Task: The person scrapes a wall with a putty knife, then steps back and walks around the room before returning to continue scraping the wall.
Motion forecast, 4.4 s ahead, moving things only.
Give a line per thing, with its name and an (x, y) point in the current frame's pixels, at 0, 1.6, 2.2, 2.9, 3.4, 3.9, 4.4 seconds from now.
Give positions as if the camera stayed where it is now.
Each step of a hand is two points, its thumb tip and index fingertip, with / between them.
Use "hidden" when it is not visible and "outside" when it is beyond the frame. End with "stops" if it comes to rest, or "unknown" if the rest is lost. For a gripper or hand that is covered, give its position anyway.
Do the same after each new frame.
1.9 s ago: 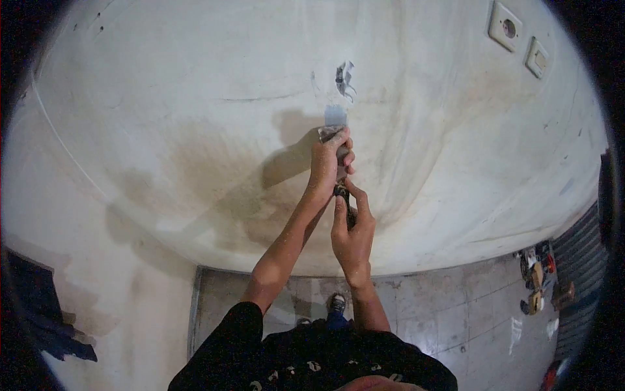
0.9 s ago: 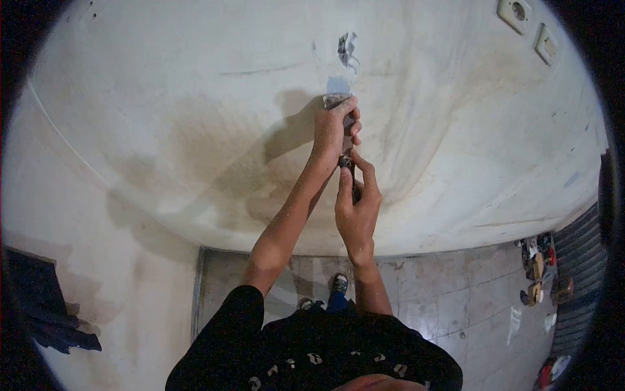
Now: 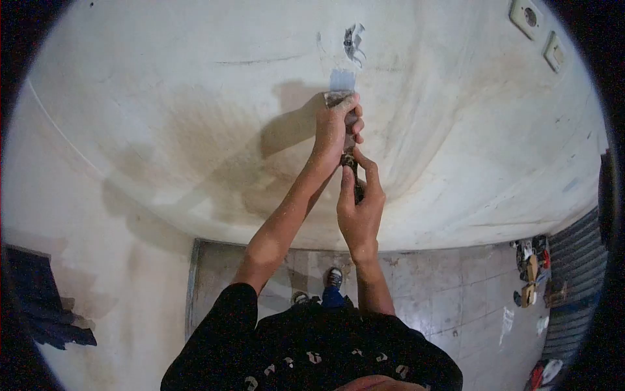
metal putty knife with black handle: (349, 143) hidden (398, 300) (391, 318) (340, 227) (344, 170) (347, 163)
left hand: (359, 90)/(358, 107) (242, 352)/(247, 354) (305, 342)/(307, 343) (305, 357)/(304, 353) (284, 257)/(293, 259) (336, 132)/(352, 138) (349, 118)/(359, 137)
right hand: (349, 163)/(357, 144) (367, 354)/(370, 358) (395, 301)/(393, 305) (389, 319)/(389, 326) (347, 244)/(346, 239) (351, 195)/(343, 192) (358, 193)/(350, 186)

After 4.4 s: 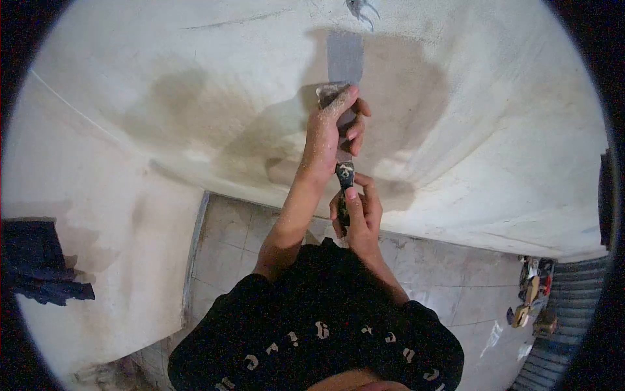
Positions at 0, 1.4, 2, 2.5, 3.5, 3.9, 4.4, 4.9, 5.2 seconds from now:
metal putty knife with black handle: (344, 149) (349, 142) (346, 140) (347, 143) (348, 143) (348, 149) (353, 132) (350, 133) (348, 128)
left hand: (352, 89)/(364, 116) (365, 78)/(366, 102) (367, 75)/(366, 99) (367, 74)/(367, 96) (368, 82)/(368, 102) (367, 93)/(366, 114) (371, 68)/(371, 93) (370, 63)/(369, 89) (368, 56)/(368, 84)
right hand: (352, 187)/(346, 176) (345, 180)/(357, 155) (342, 176)/(355, 151) (342, 177)/(356, 151) (342, 183)/(356, 156) (343, 188)/(355, 164) (347, 173)/(360, 146) (347, 170)/(361, 144) (345, 167)/(361, 138)

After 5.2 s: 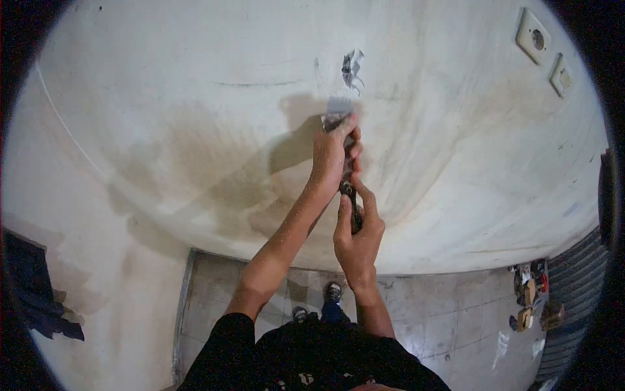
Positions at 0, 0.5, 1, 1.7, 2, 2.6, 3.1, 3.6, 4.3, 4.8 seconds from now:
metal putty knife with black handle: (346, 167) (346, 172) (349, 163) (344, 170) (344, 168) (342, 159) (336, 175) (335, 161) (330, 169) (332, 194)
left hand: (357, 113)/(357, 134) (357, 112)/(356, 134) (359, 110)/(360, 131) (357, 110)/(356, 131) (357, 110)/(357, 132) (359, 110)/(355, 133) (353, 115)/(351, 137) (353, 101)/(350, 124) (348, 112)/(345, 134) (338, 151)/(339, 171)
right hand: (346, 197)/(355, 174) (346, 197)/(354, 175) (348, 196)/(357, 175) (341, 195)/(352, 172) (340, 195)/(353, 170) (336, 196)/(349, 173) (332, 200)/(342, 179) (331, 194)/(342, 172) (326, 203)/(338, 181) (329, 223)/(338, 205)

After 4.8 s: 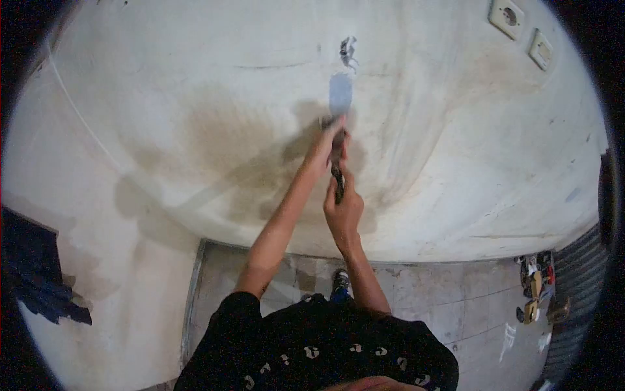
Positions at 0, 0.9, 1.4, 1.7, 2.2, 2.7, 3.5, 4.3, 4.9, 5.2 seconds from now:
metal putty knife with black handle: (336, 157) (350, 263) (328, 192) (333, 189) (337, 179) (338, 178) (336, 181) (332, 178) (330, 176) (329, 171)
left hand: (340, 121)/(342, 139) (282, 293)/(277, 294) (316, 156)/(331, 157) (325, 152)/(339, 159) (334, 138)/(343, 153) (339, 138)/(344, 152) (338, 139)/(342, 154) (342, 136)/(344, 153) (338, 135)/(339, 151) (337, 127)/(339, 143)
right hand: (334, 182)/(342, 165) (356, 269)/(357, 273) (334, 210)/(337, 197) (339, 212)/(340, 192) (339, 204)/(341, 188) (340, 205)/(347, 185) (338, 207)/(345, 191) (333, 199)/(341, 186) (331, 196)/(338, 183) (329, 192)/(336, 179)

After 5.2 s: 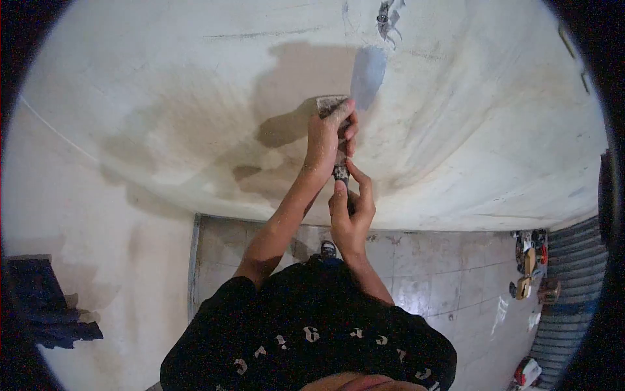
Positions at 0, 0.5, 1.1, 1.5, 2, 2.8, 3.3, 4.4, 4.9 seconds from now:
metal putty knife with black handle: (341, 154) (337, 150) (337, 153) (337, 141) (340, 141) (340, 142) (341, 140) (347, 127) (350, 120)
left hand: (353, 98)/(355, 118) (352, 100)/(351, 120) (352, 95)/(353, 115) (352, 88)/(352, 109) (356, 84)/(356, 105) (356, 85)/(354, 105) (357, 82)/(356, 103) (363, 65)/(363, 90) (366, 62)/(364, 84)
right hand: (340, 181)/(348, 163) (336, 181)/(345, 161) (336, 181)/(345, 160) (336, 173)/(344, 153) (339, 169)/(349, 148) (341, 169)/(348, 148) (341, 165)/(350, 144) (347, 155)/(355, 134) (346, 160)/(356, 139)

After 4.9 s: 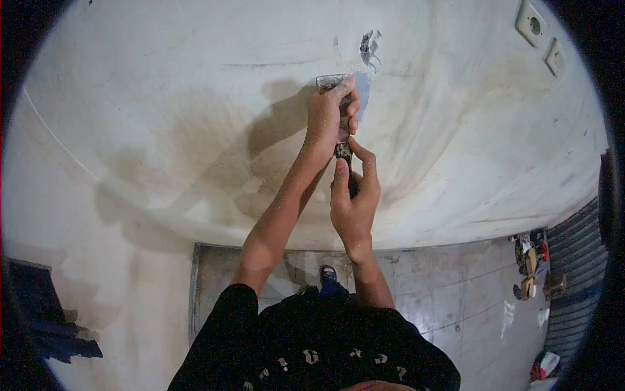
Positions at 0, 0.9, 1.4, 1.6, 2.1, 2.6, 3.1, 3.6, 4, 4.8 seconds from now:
metal putty knife with black handle: (343, 133) (351, 145) (364, 127) (339, 208) (347, 207) (349, 192) (347, 192) (344, 194) (344, 186) (339, 190)
left hand: (353, 83)/(353, 102) (364, 94)/(362, 113) (378, 84)/(375, 103) (342, 173)/(344, 185) (340, 171)/(349, 180) (343, 156)/(351, 165) (347, 151)/(353, 167) (352, 152)/(354, 168) (351, 143)/(354, 158) (346, 153)/(347, 168)
right hand: (342, 167)/(349, 149) (351, 170)/(359, 152) (363, 158)/(369, 142) (343, 224)/(345, 214) (354, 228)/(355, 212) (353, 217)/(356, 197) (349, 214)/(353, 197) (344, 214)/(351, 199) (345, 207)/(350, 192) (337, 211)/(343, 198)

